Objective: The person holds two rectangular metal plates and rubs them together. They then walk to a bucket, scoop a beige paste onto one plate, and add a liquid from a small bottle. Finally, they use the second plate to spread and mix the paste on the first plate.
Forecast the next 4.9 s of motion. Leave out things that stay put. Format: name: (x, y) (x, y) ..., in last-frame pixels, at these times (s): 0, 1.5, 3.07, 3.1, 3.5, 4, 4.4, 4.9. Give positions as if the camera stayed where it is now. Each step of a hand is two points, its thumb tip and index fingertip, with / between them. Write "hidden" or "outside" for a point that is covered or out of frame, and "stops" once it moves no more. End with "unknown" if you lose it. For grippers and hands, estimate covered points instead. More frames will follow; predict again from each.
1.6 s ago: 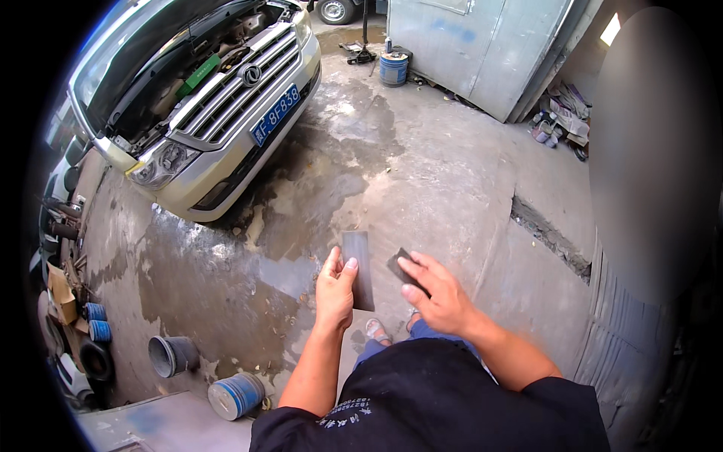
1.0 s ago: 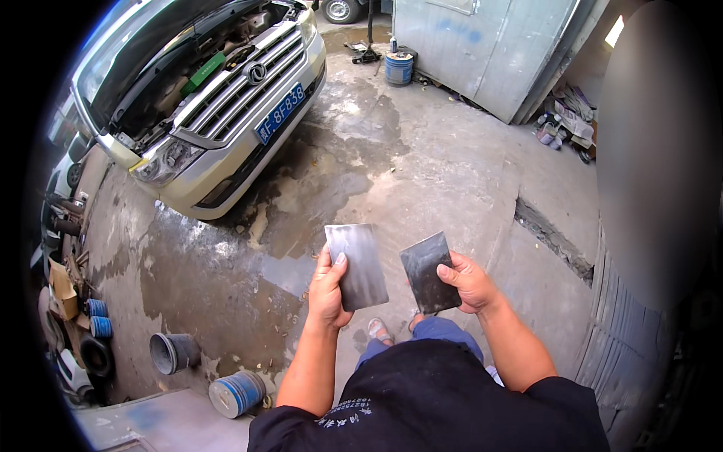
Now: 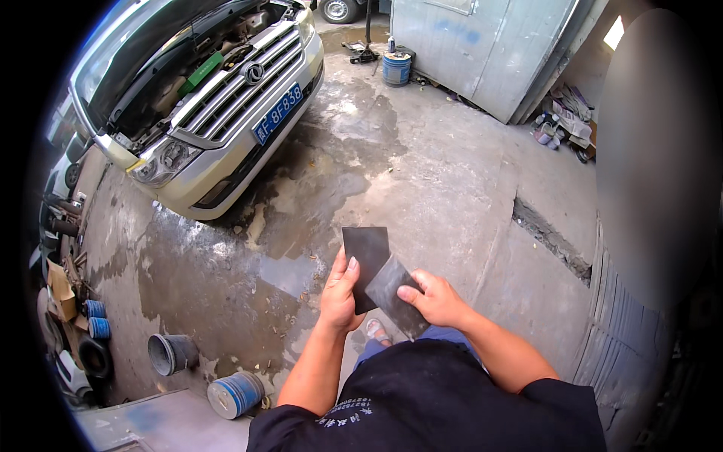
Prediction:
clean rectangular steel plate: (366, 264) (373, 290) (472, 233) (474, 235) (460, 245) (419, 287) (374, 326) (377, 340)
stained rectangular steel plate: (398, 297) (409, 292) (499, 223) (499, 220) (487, 214) (449, 234) (421, 285) (423, 330)
left hand: (355, 261)/(358, 238) (365, 275)/(366, 277) (483, 204)/(474, 209) (483, 204)/(475, 210) (466, 212)/(460, 219) (415, 251)/(413, 254) (354, 298)/(364, 303) (368, 336)/(351, 324)
right hand: (405, 282)/(410, 270) (392, 267)/(393, 268) (488, 206)/(482, 205) (489, 204)/(483, 203) (479, 196)/(474, 197) (442, 216)/(435, 209) (412, 274)/(404, 263) (409, 325)/(407, 317)

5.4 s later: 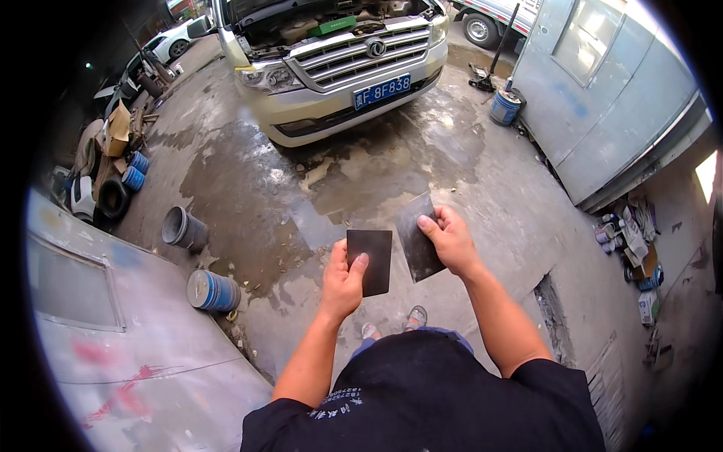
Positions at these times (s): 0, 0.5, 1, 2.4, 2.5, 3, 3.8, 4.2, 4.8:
clean rectangular steel plate: (369, 262) (371, 251) (366, 257) (390, 279) (389, 283) (390, 297) (345, 308) (357, 323) (365, 298)
stained rectangular steel plate: (421, 238) (407, 264) (421, 229) (431, 238) (430, 239) (390, 260) (399, 289) (396, 315) (407, 288)
left hand: (359, 255)/(358, 241) (367, 257)/(369, 234) (361, 253)/(359, 236) (385, 271)/(390, 258) (382, 271)/(389, 266) (392, 281)/(385, 284) (337, 276)/(344, 290) (359, 289)/(362, 286) (375, 263)/(376, 268)
right hand: (421, 223)/(421, 220) (404, 252)/(405, 241) (422, 220)/(420, 203) (430, 225)/(434, 235) (430, 227)/(433, 234) (396, 264)/(401, 264) (399, 281)/(400, 271) (378, 302)/(384, 294) (407, 251)/(412, 243)

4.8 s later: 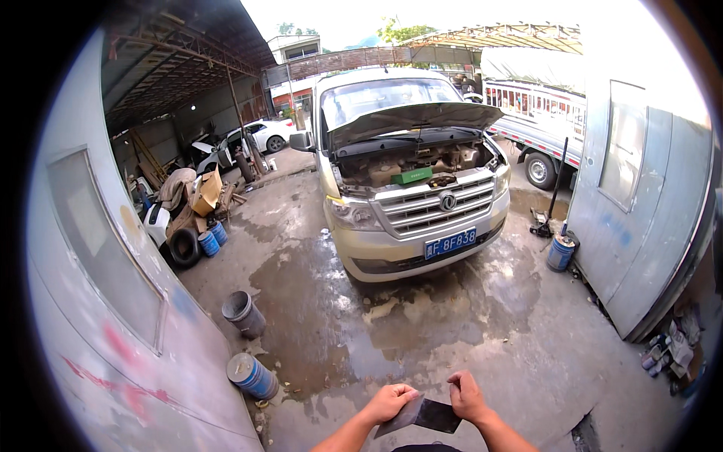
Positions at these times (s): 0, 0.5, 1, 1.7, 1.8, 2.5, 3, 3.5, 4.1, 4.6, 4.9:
clean rectangular steel plate: (400, 418) (418, 414) (401, 417) (358, 419) (357, 420) outside outside outside outside outside outside
stained rectangular steel plate: (437, 416) (454, 406) (463, 393) (362, 441) (359, 444) outside outside outside outside outside outside
left hand: (416, 393)/(416, 397) (433, 394)/(433, 398) (413, 394)/(411, 401) (357, 394)/(360, 391) (357, 393)/(361, 389) (402, 441)/(403, 431) outside outside outside outside outside
right hand: (444, 387)/(449, 381) (450, 396)/(451, 392) (466, 388)/(471, 376) (368, 421)/(371, 429) (366, 428)/(370, 434) outside outside outside outside outside outside

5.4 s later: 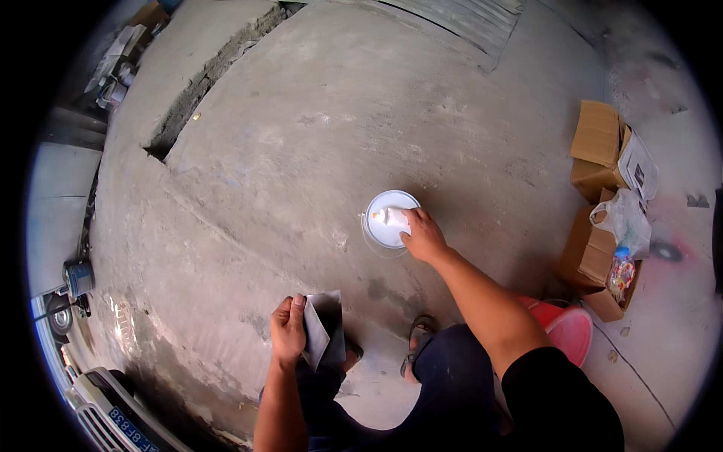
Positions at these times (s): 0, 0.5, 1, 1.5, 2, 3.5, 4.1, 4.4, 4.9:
clean rectangular steel plate: (314, 333) (315, 312) (318, 310) (289, 410) outside hidden hidden hidden hidden
stained rectangular steel plate: (330, 321) (328, 288) (332, 287) (293, 409) outside hidden hidden hidden hidden
small white hardener tube: (393, 217) (434, 208) (444, 256) stops
left hand: (299, 296)/(305, 315) (296, 275)/(299, 279) (303, 274)/(304, 281) (268, 365)/(296, 378) outside outside unknown
right hand: (407, 234)/(407, 218) (429, 216)/(440, 205) (444, 245)/(454, 242) (515, 354)/(516, 347) outside unknown

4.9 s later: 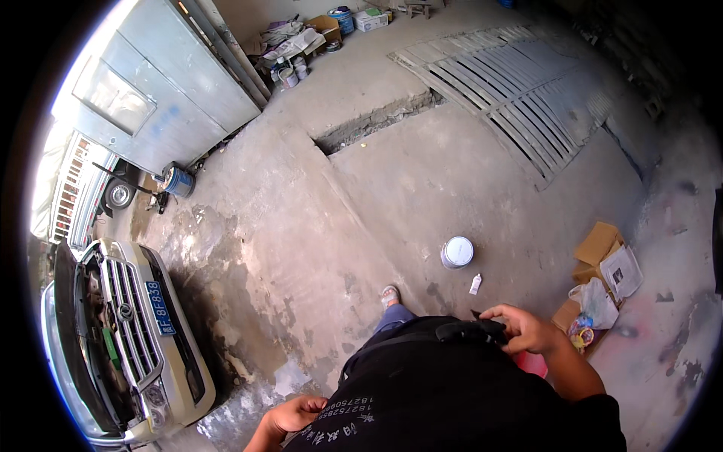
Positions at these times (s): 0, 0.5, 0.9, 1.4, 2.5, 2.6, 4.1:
clean rectangular steel plate: hidden hidden hidden hidden (427, 273) (427, 271) (412, 263)
round white can lid: (459, 251) (459, 251) (459, 251) (459, 251) (460, 249) (460, 248) (497, 279)
left hand: (326, 416)/(337, 415) (327, 441)/(336, 419) (312, 393)/(308, 392) (301, 345)/(299, 351) (428, 263)/(428, 263) (429, 263)/(429, 261) (403, 240)/(408, 255)
right hand: (503, 353)/(487, 325) (525, 426)/(516, 416) (504, 403)/(497, 400) (489, 339)/(487, 336) (470, 254)/(472, 251) (471, 253)/(473, 251) (466, 253)/(466, 250)

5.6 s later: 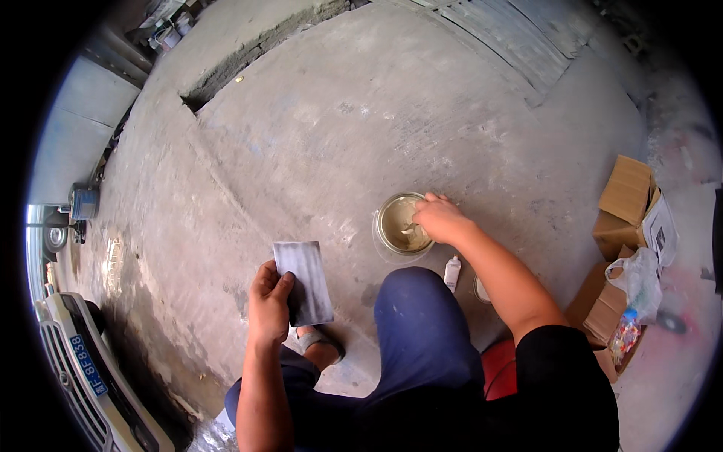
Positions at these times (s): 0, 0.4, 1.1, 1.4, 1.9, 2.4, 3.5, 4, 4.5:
clean rectangular steel plate: (304, 284) (345, 270) (364, 281) (365, 279) (356, 236) (338, 265) (280, 233) (330, 247) (335, 245)
stained rectangular steel plate: (416, 219) (445, 212) (404, 246) (402, 223) (412, 243) (443, 228) (390, 253) (408, 216) (425, 206)
left hand: (290, 274)/(291, 260) (337, 261)/(340, 246) (355, 283)/(362, 247) (352, 280)/(356, 241) (355, 264)/(351, 215) (333, 267)/(340, 224) (279, 255)/(261, 207) (325, 257)/(327, 224) (323, 256)/(325, 212)
right hand: (427, 224)/(419, 224) (475, 228)/(461, 219) (432, 266)/(419, 265) (432, 240)/(414, 233) (433, 244)/(429, 207) (460, 243)/(453, 227) (403, 246)/(398, 220) (427, 228)/(413, 196) (444, 222)/(432, 189)

